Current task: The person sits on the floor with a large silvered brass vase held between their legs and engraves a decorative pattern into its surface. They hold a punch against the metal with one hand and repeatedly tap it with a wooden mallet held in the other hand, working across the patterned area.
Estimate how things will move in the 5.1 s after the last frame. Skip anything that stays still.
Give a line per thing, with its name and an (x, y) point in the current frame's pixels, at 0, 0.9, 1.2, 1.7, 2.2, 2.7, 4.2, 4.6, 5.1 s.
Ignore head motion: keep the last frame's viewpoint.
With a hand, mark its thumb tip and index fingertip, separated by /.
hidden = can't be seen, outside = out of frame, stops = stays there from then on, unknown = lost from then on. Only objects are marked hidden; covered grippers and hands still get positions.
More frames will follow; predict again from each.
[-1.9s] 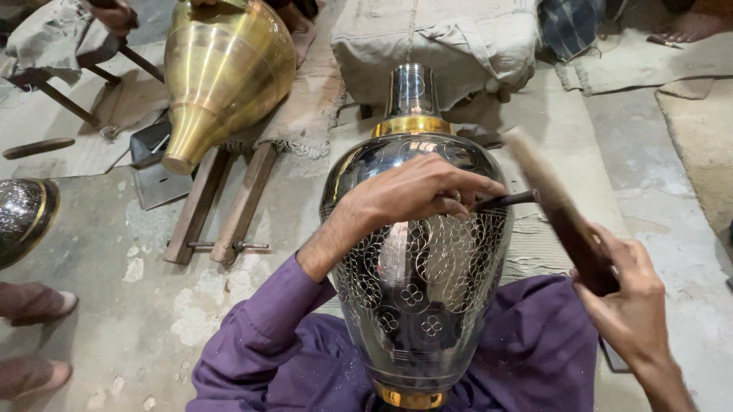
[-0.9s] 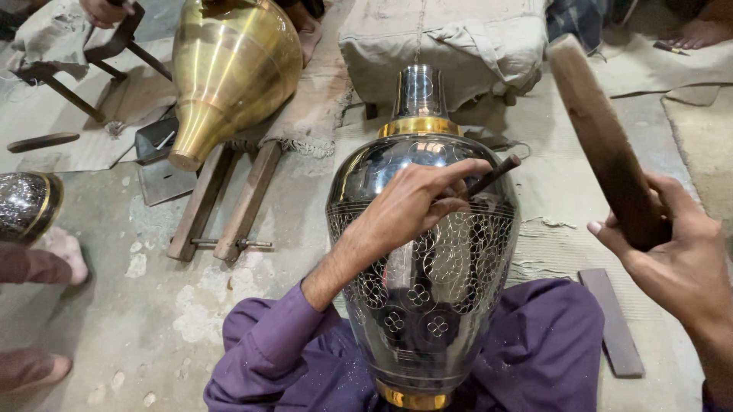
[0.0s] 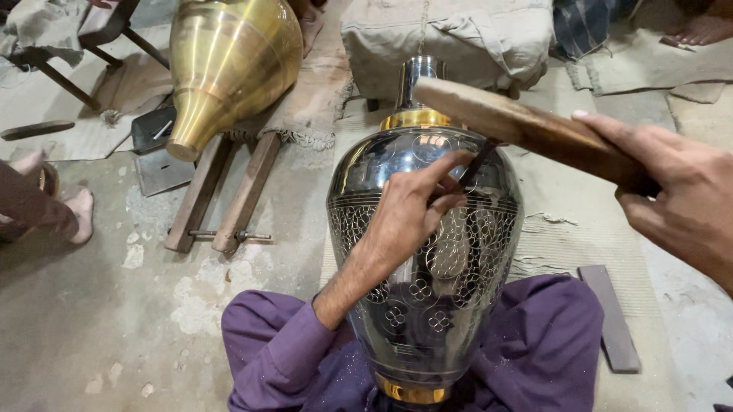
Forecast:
long wooden mallet stick: (541, 133) (577, 81) (530, 142) (545, 146) (546, 193) (582, 198) (498, 123) (457, 94) (472, 110)
dark metal punch: (474, 167) (465, 170) (463, 174) (460, 175) (492, 168) (507, 192) (431, 170) (419, 181) (429, 168)
left hand: (462, 197)/(469, 156) (456, 201)/(460, 160) (456, 201)/(462, 164) (455, 208)/(455, 171) (466, 196)/(493, 155) (468, 197)/(507, 176) (444, 191)/(427, 160) (440, 193)/(419, 169) (446, 191)/(425, 158)
right hand: (618, 187)/(580, 114) (608, 169)/(609, 102) (624, 189)/(577, 127) (629, 194)/(595, 132) (590, 250)/(578, 186) (612, 257)/(631, 210) (619, 144)/(537, 88) (582, 121)/(518, 56) (581, 115)/(518, 64)

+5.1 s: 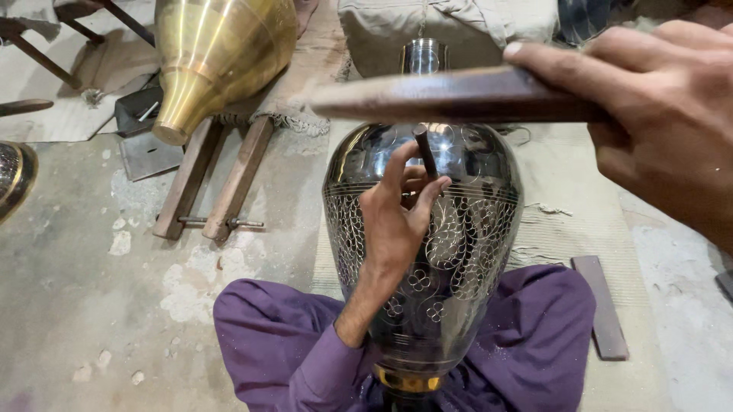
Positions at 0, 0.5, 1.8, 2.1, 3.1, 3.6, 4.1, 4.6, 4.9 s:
long wooden mallet stick: (475, 96) (515, 98) (635, 93) (568, 139) (592, 104) (523, 144) (473, 108) (507, 100) (553, 116)
dark metal punch: (427, 157) (449, 153) (496, 160) (476, 153) (484, 147) (416, 155) (415, 160) (429, 148) (459, 150)
left hand: (444, 180)/(424, 147) (453, 184)/(447, 148) (468, 191)/(494, 142) (459, 186)/(473, 137) (467, 181)/(483, 136) (435, 179)/(412, 141) (435, 178)/(412, 144) (440, 170)/(428, 140) (446, 180)/(460, 138)
right hand: (587, 105)/(526, 48) (609, 135)/(566, 65) (624, 179)/(657, 104) (627, 196)/(605, 123) (626, 179)/(622, 91) (607, 177)/(566, 124) (580, 113)/(504, 47) (610, 128)/(557, 67) (622, 166)/(601, 93)

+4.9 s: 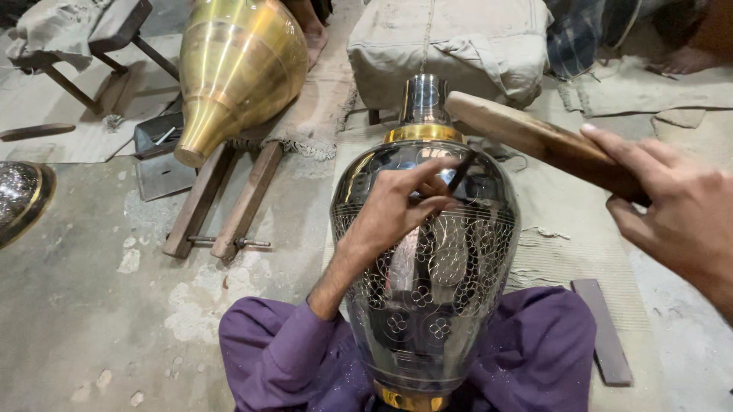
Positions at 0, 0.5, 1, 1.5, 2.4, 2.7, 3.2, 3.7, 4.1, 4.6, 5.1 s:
long wooden mallet stick: (547, 144) (570, 204) (565, 181) (561, 126) (525, 148) (573, 159) (609, 230) (625, 274) (607, 286) (625, 303) (613, 269)
dark metal punch: (459, 174) (493, 199) (469, 177) (440, 175) (435, 181) (352, 210) (381, 214) (519, 211) (521, 241) (523, 242) (519, 217)
left hand: (448, 202)/(460, 163) (461, 215)/(496, 186) (449, 204)/(467, 163) (442, 202)/(439, 164) (440, 203)/(433, 175) (375, 230)/(354, 198) (393, 239)/(370, 191) (485, 228)/(518, 200) (482, 242)/(526, 233) (483, 238)/(520, 228) (483, 233)/(517, 200)
right hand: (614, 191)/(591, 124) (601, 253)/(613, 205) (613, 239)/(607, 172) (609, 176)/(611, 110) (608, 169)/(551, 118) (586, 241)/(595, 190) (557, 291)/(565, 274) (547, 319)/(561, 319) (540, 328)/(550, 329) (547, 326)/(553, 324) (555, 321)/(567, 312)

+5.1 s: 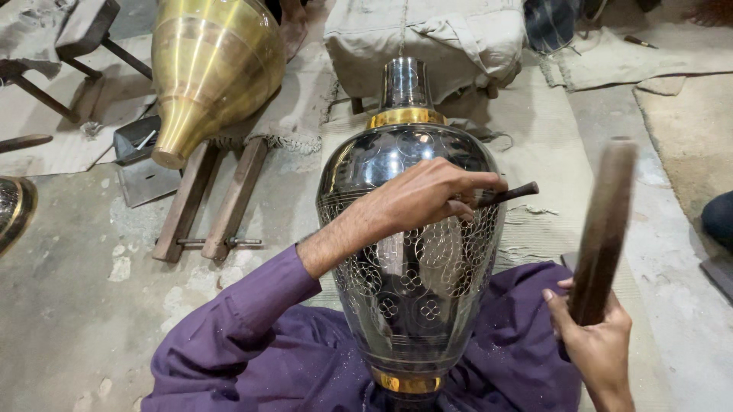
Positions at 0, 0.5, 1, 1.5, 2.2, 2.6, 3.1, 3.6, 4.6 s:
long wooden mallet stick: (601, 240) (597, 247) (565, 255) (590, 253) (555, 241) (592, 283) (607, 187) (437, 156) (460, 164)
dark metal punch: (506, 196) (508, 209) (509, 213) (508, 225) (506, 211) (389, 199) (404, 202) (406, 208) (425, 207)
left hand: (472, 214)/(503, 179) (474, 220)/(512, 194) (471, 224)/(510, 201) (473, 223)/(514, 213) (472, 213)/(512, 192) (403, 224)/(390, 187) (422, 217)/(401, 189) (426, 224)/(396, 195) (433, 223)/(416, 193)
right hand: (548, 296)/(560, 286) (550, 304)/(562, 296) (531, 309)/(549, 300) (538, 307)/(550, 301) (530, 310)/(542, 299) (538, 326)/(548, 323) (581, 273)/(601, 253) (538, 171)/(509, 126) (565, 165)/(512, 129)

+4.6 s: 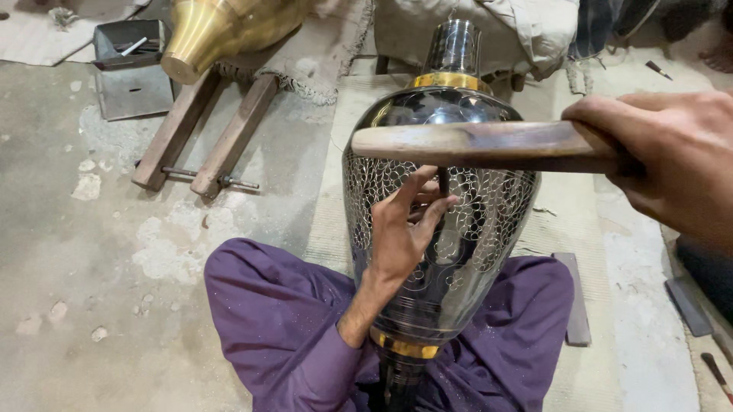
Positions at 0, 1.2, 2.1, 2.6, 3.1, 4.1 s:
long wooden mallet stick: (498, 145) (565, 202) (556, 94) (420, 121) (373, 171) (460, 168)
dark metal punch: (443, 183) (510, 211) (443, 177) (419, 187) (407, 210) (427, 202)
left hand: (447, 200)/(439, 167) (470, 222)/(509, 199) (445, 204)/(442, 166) (432, 207)/(419, 177) (432, 217)/(412, 200) (437, 213)/(423, 186)
right hand: (602, 165)/(564, 119) (577, 255)/(601, 244) (630, 168)/(624, 100) (543, 149)/(510, 94) (493, 173)/(455, 136) (577, 158)/(515, 128)

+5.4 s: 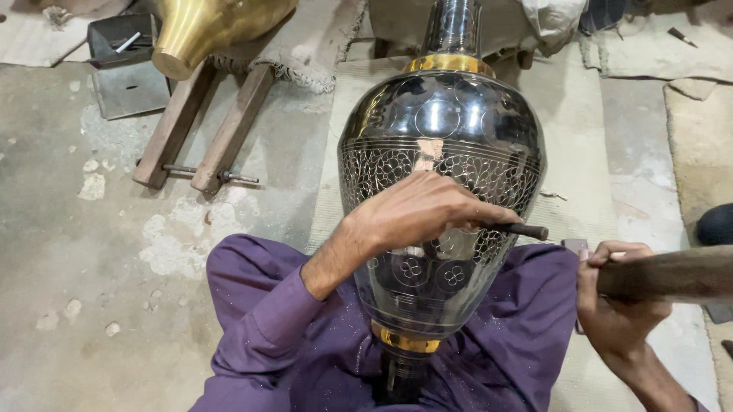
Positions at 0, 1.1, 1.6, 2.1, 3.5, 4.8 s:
long wooden mallet stick: (676, 277) (542, 148) (494, 134) (452, 166) (560, 128) (565, 177)
dark metal punch: (515, 229) (461, 183) (454, 180) (427, 201) (477, 188) (480, 181)
left hand: (464, 211)/(511, 210) (453, 204)/(462, 163) (449, 199)/(452, 164) (437, 207)/(422, 185) (458, 217)/(472, 175) (459, 210)/(476, 168)
right hand: (592, 251)/(610, 255) (647, 186)/(612, 116) (591, 157)/(544, 104) (584, 157)/(491, 133) (614, 210)/(611, 149) (629, 241)/(621, 176)

